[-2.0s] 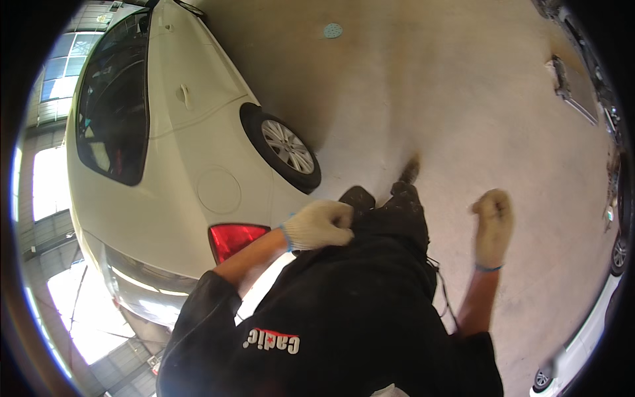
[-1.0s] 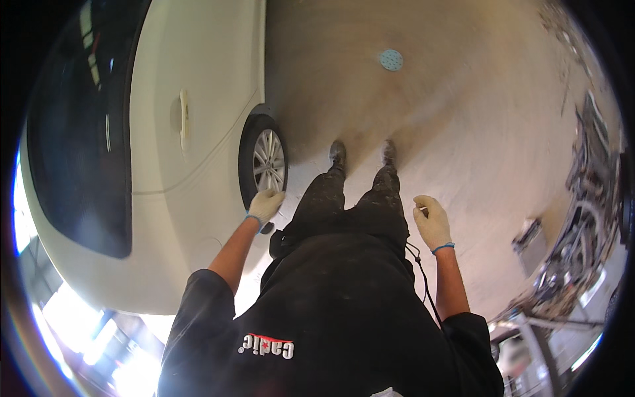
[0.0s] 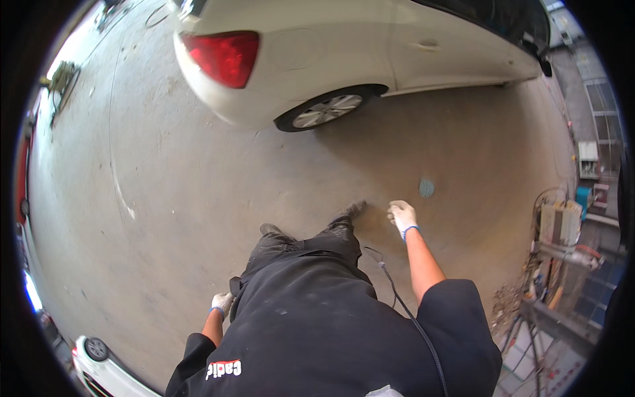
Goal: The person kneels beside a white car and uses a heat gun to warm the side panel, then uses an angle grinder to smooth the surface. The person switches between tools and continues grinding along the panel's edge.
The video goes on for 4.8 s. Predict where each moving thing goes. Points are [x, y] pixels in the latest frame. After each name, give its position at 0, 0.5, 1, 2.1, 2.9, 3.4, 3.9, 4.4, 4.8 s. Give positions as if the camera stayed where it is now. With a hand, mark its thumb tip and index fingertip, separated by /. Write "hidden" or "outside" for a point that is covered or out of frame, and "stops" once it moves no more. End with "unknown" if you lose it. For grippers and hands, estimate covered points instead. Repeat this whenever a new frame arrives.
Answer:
left hand: [231, 294]/[230, 299] [211, 272]/[213, 278] [219, 268]/[226, 278] [114, 97]/[112, 104] outside outside outside outside outside
right hand: [391, 206]/[389, 204] [327, 185]/[327, 184] [202, 108]/[202, 110] [187, 8]/[188, 11] outside outside outside outside outside

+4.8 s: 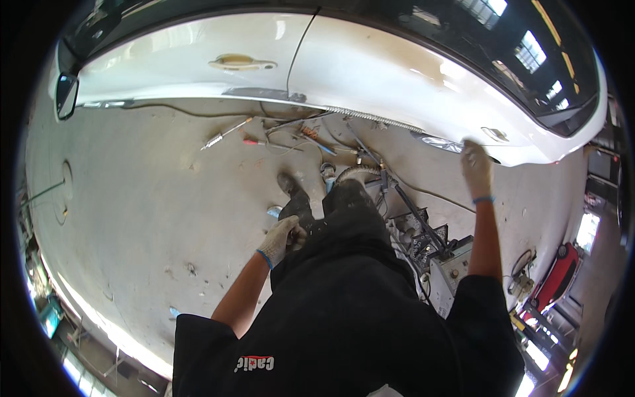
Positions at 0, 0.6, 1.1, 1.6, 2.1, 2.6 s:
blue angle grinder: [328, 175] [328, 175] [328, 175] [328, 175] [328, 175] [315, 168]
small folding stool: [288, 252] [288, 252] [288, 252] [299, 243] [331, 210] [331, 210]
left hand: [295, 219]/[296, 230] [282, 197]/[279, 207] [278, 231]/[265, 235] [315, 219]/[315, 217] [322, 191]/[317, 191] [315, 184]/[310, 187]
right hand: [464, 152]/[464, 142] [394, 288]/[392, 288] [343, 231]/[339, 227] [272, 259]/[269, 260] [275, 223]/[273, 223] [307, 177]/[307, 175]

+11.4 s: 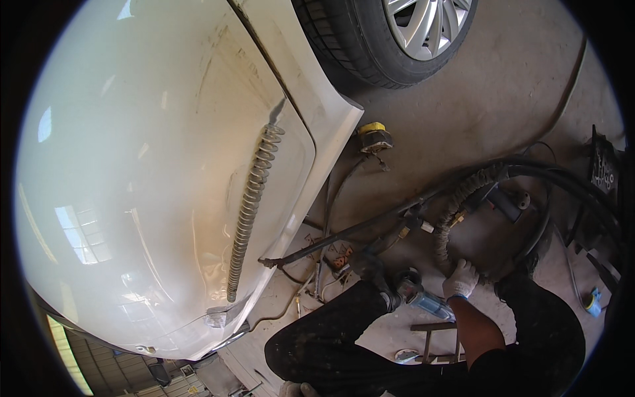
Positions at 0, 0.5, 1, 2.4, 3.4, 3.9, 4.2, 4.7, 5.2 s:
dark spot-welding gun with brass tip: [493, 196] [493, 196] [493, 196] [487, 189] [479, 191] [476, 217] [572, 261] hidden outside
right hand: [456, 278]/[461, 267] [457, 279]/[462, 266] [452, 265]/[458, 251] [505, 195]/[511, 168] [489, 205]/[500, 181] [493, 234]/[505, 217] [515, 281]/[531, 263] unknown

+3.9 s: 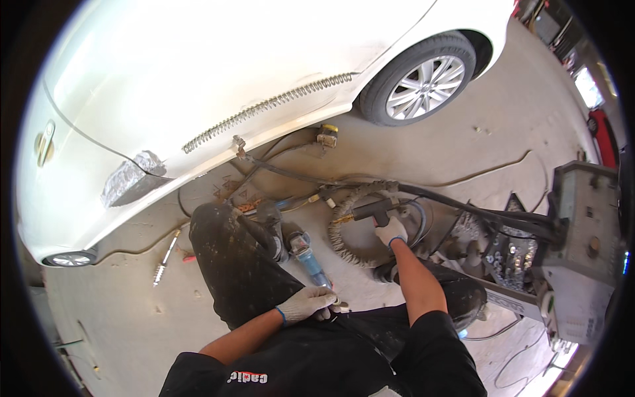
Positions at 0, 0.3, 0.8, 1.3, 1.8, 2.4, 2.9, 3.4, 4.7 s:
dark spot-welding gun with brass tip: [371, 210] [449, 171] [503, 208] [386, 266] [370, 263] [358, 263] [363, 236] [391, 191] [397, 144]
left hand: [335, 298]/[337, 304] [337, 299]/[343, 301] [315, 287]/[322, 291] [219, 225]/[228, 226] [243, 185]/[253, 180] [246, 186]/[258, 173] [259, 163]/[267, 150] [335, 128]/[338, 130] [366, 92]/[371, 103]
right hand: [379, 228]/[389, 223] [417, 193]/[425, 189] [458, 206]/[470, 182] [349, 284]/[363, 234] [341, 283]/[345, 241] [337, 282]/[338, 239] [361, 249]/[338, 213] [386, 196]/[381, 167] [389, 153]/[390, 139]

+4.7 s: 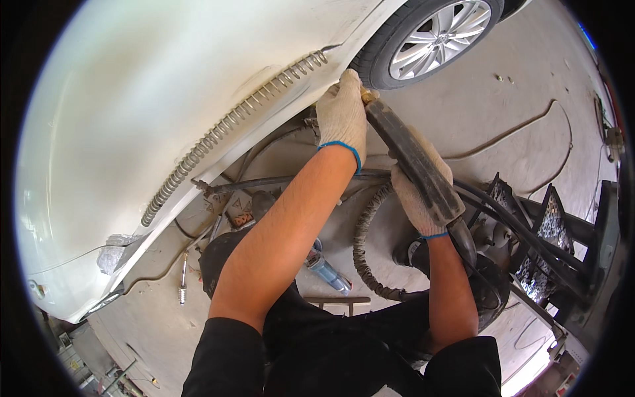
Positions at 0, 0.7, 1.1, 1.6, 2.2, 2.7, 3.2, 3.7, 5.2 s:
dark spot-welding gun with brass tip: [410, 157] [409, 132] [410, 127] [407, 130] [393, 129] [395, 130] [394, 131] [394, 131] [444, 174]
left hand: [351, 72]/[363, 87] [341, 49]/[350, 58] [337, 46]/[347, 54] [335, 45]/[345, 54] [340, 55]/[367, 73] [346, 57]/[369, 73] [344, 56]/[372, 71] [342, 56]/[369, 71] [347, 187]/[356, 176]
right hand: [399, 166]/[398, 143] [392, 133]/[393, 108] [393, 132]/[395, 101] [394, 131]/[393, 99] [391, 137]/[391, 111] [392, 139]/[394, 109] [387, 141]/[390, 107] [384, 137]/[388, 97] [408, 191]/[403, 184]

